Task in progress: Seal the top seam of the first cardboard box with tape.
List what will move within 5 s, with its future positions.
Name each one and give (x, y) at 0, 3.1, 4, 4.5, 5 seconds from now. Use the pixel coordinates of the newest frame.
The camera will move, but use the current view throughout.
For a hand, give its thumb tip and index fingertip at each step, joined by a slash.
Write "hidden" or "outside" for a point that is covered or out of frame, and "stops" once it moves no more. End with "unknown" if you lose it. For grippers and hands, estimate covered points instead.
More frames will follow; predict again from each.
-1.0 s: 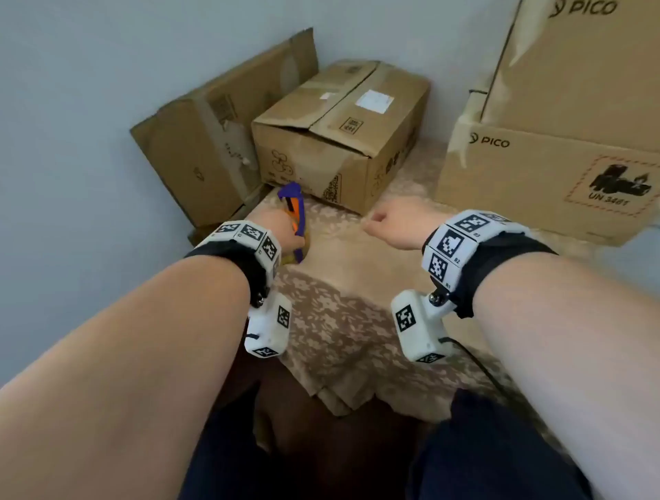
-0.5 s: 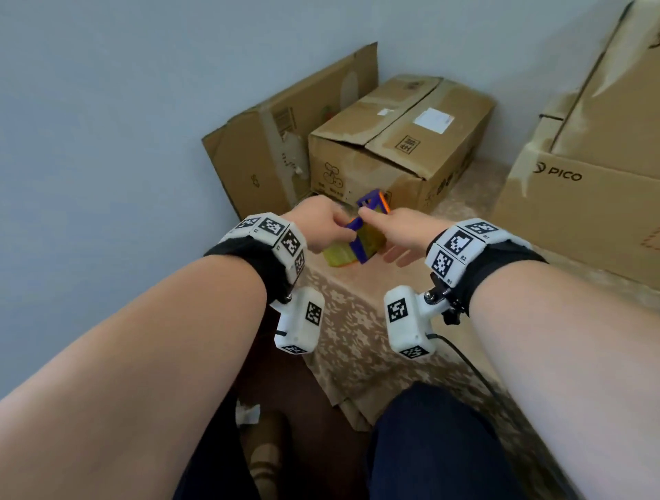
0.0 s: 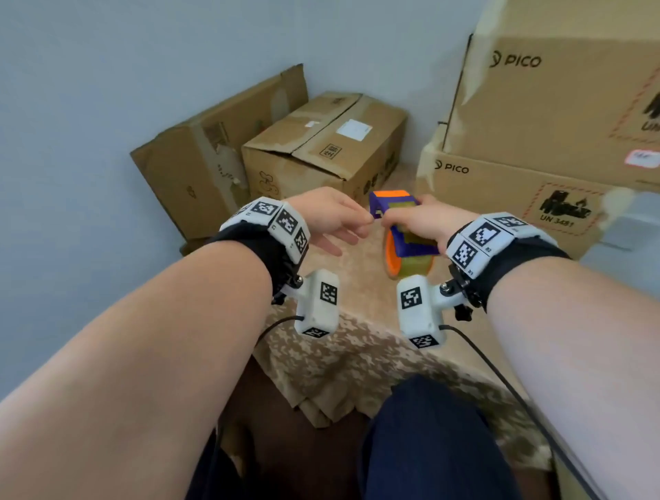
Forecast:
orange and blue tape dispenser: (402, 233) hidden (487, 256) (496, 273) (510, 154)
cardboard box with white label and Chinese print: (326, 147) (346, 266) (362, 265) (362, 263) (357, 263)
left hand: (371, 218)/(375, 223) (228, 230)/(237, 226) (369, 238)/(353, 228) (359, 224)/(348, 239) (293, 239)/(266, 223)
right hand: (369, 222)/(396, 217) (426, 276)/(446, 256) (480, 273)/(472, 246) (510, 269)/(516, 276) (524, 176)/(532, 172)

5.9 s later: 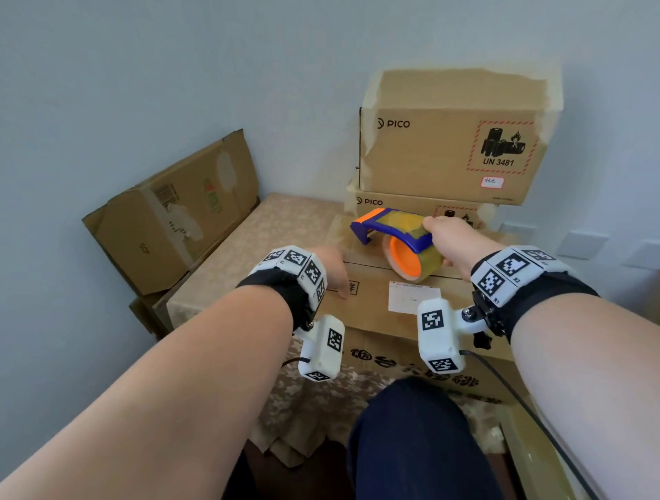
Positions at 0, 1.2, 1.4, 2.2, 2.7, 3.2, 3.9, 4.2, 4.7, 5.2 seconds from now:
orange and blue tape dispenser: (398, 240) (412, 243) (410, 245) (399, 252) (399, 242) (384, 239) (385, 246) (383, 246) (357, 252) (352, 257)
left hand: (345, 291)/(337, 260) (360, 221)/(370, 235) (361, 231)/(368, 234) (347, 242)/(356, 246) (348, 243)/(351, 250) (337, 237)/(338, 243) (295, 239)/(291, 243) (292, 245)/(289, 251) (290, 252)/(285, 259) (295, 265)/(287, 268)
right hand: (430, 224)/(429, 234) (429, 227)/(422, 251) (428, 228)/(420, 255) (415, 227)/(420, 258) (403, 215)/(416, 233) (385, 214)/(391, 229) (374, 222)/(404, 231) (376, 222)/(401, 231) (368, 226)/(375, 233) (331, 244)/(366, 235)

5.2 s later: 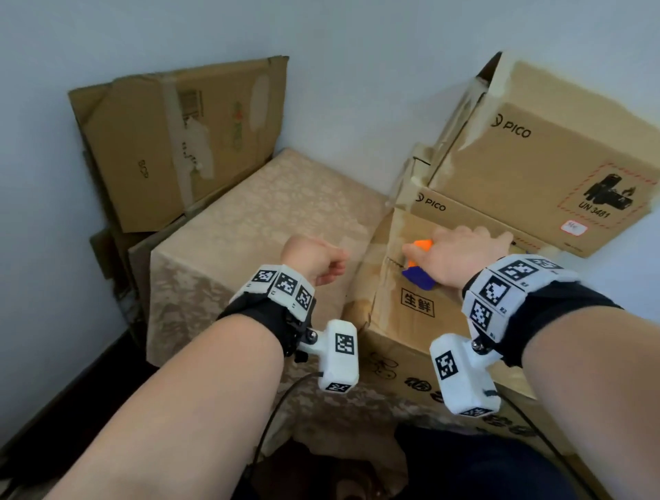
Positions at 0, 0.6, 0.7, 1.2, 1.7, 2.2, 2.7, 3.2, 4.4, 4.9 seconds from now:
orange and blue tape dispenser: (421, 265) (420, 268) (419, 267) (418, 271) (419, 270) (443, 267) (472, 259) (463, 246) (548, 288) (545, 285)
cardboard box with white label and Chinese print: (438, 325) (438, 325) (438, 325) (438, 325) (438, 325) (439, 318) (442, 316) (424, 304) stops
left hand: (348, 254)/(342, 256) (351, 273)/(346, 282) (341, 274)/(336, 283) (397, 232)/(398, 250) (413, 269)/(389, 289) (405, 353)/(401, 252) (409, 333)/(413, 260) (402, 299)/(387, 250) (433, 333)/(411, 263) (447, 324)/(446, 261)
right hand: (407, 244)/(438, 244) (389, 253)/(437, 243) (389, 253)/(437, 244) (414, 243)/(434, 247) (417, 243)/(432, 249) (452, 243)/(443, 227) (510, 221)/(498, 233) (504, 219)/(497, 224) (571, 261)/(569, 284) (596, 258)/(560, 284)

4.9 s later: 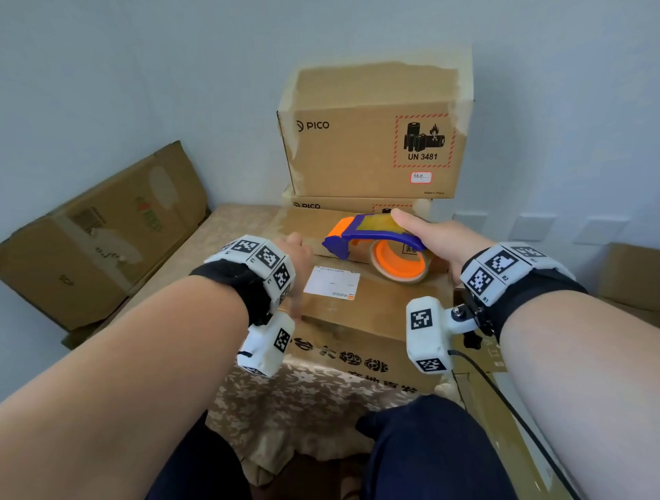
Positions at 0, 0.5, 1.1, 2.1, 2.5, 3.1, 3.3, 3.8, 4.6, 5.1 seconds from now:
orange and blue tape dispenser: (379, 244) (286, 249) (247, 245) (270, 250) (286, 273) (309, 302) (311, 302) (330, 322) (325, 329) (326, 334)
cardboard box with white label and Chinese print: (345, 294) (257, 298) (225, 280) (245, 278) (242, 276) (247, 274) stops
left hand: (298, 311)/(299, 257) (206, 283)/(199, 283) (263, 320)/(243, 292) (264, 316)/(236, 296) (262, 311)/(237, 295) (264, 317)/(238, 291) (264, 318)/(237, 278) (264, 314)/(234, 275) (282, 318)/(288, 262) (281, 320)/(297, 267)
right hand: (387, 208)/(411, 234) (301, 229)/(311, 246) (253, 238)/(266, 250) (258, 230)/(277, 246) (282, 254)/(287, 272) (301, 289)/(307, 306) (301, 289)/(307, 308) (322, 310)/(331, 327) (318, 320)/(327, 338) (315, 333)/(324, 346)

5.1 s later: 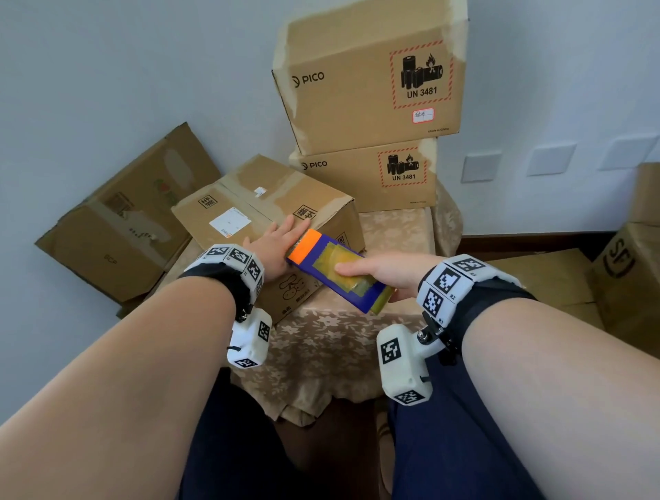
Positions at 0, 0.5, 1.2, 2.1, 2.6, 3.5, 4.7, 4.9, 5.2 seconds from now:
orange and blue tape dispenser: (340, 270) (364, 277) (368, 280) (387, 298) (361, 291) (342, 259) (333, 251) (326, 254) (337, 260)
left hand: (300, 268)/(309, 219) (299, 267)/(306, 218) (296, 266)/(306, 218) (286, 268)/(303, 216) (314, 236)/(295, 218) (317, 238)/(292, 228) (313, 227)/(301, 221) stops
right hand: (330, 268)/(341, 282) (354, 269)/(362, 288) (359, 270)/(365, 292) (376, 285)/(386, 306) (349, 274)/(360, 296) (334, 235)/(346, 254) (340, 223)/(346, 222) (335, 219)/(337, 219) (346, 235)/(351, 236)

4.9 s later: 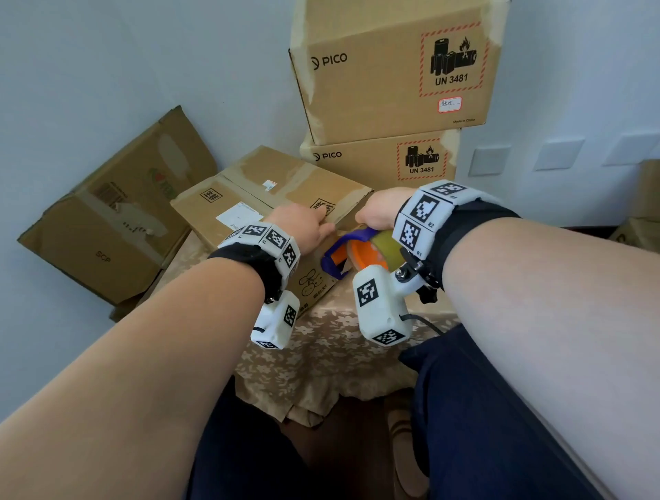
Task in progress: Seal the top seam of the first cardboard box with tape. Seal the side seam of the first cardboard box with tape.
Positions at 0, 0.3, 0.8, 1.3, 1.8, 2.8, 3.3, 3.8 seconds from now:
orange and blue tape dispenser: (361, 253) (368, 259) (373, 273) (413, 227) (418, 176) (347, 153) (394, 162) (394, 162)
cardboard box with white label and Chinese print: (272, 219) (273, 217) (274, 220) (275, 227) (292, 236) (301, 233) (334, 240) (347, 246)
left hand: (334, 221)/(319, 211) (333, 222)/(320, 210) (330, 222)/(314, 211) (272, 234)/(260, 239) (307, 238)/(313, 232) (245, 213)/(225, 206) (257, 233)/(231, 214) (276, 246)/(259, 229)
right hand: (362, 214)/(368, 215) (371, 231)/(379, 232) (376, 240)/(383, 243) (423, 195)/(422, 197) (435, 158)/(428, 174) (371, 163)/(386, 143) (416, 203)/(421, 206) (398, 224)/(425, 196)

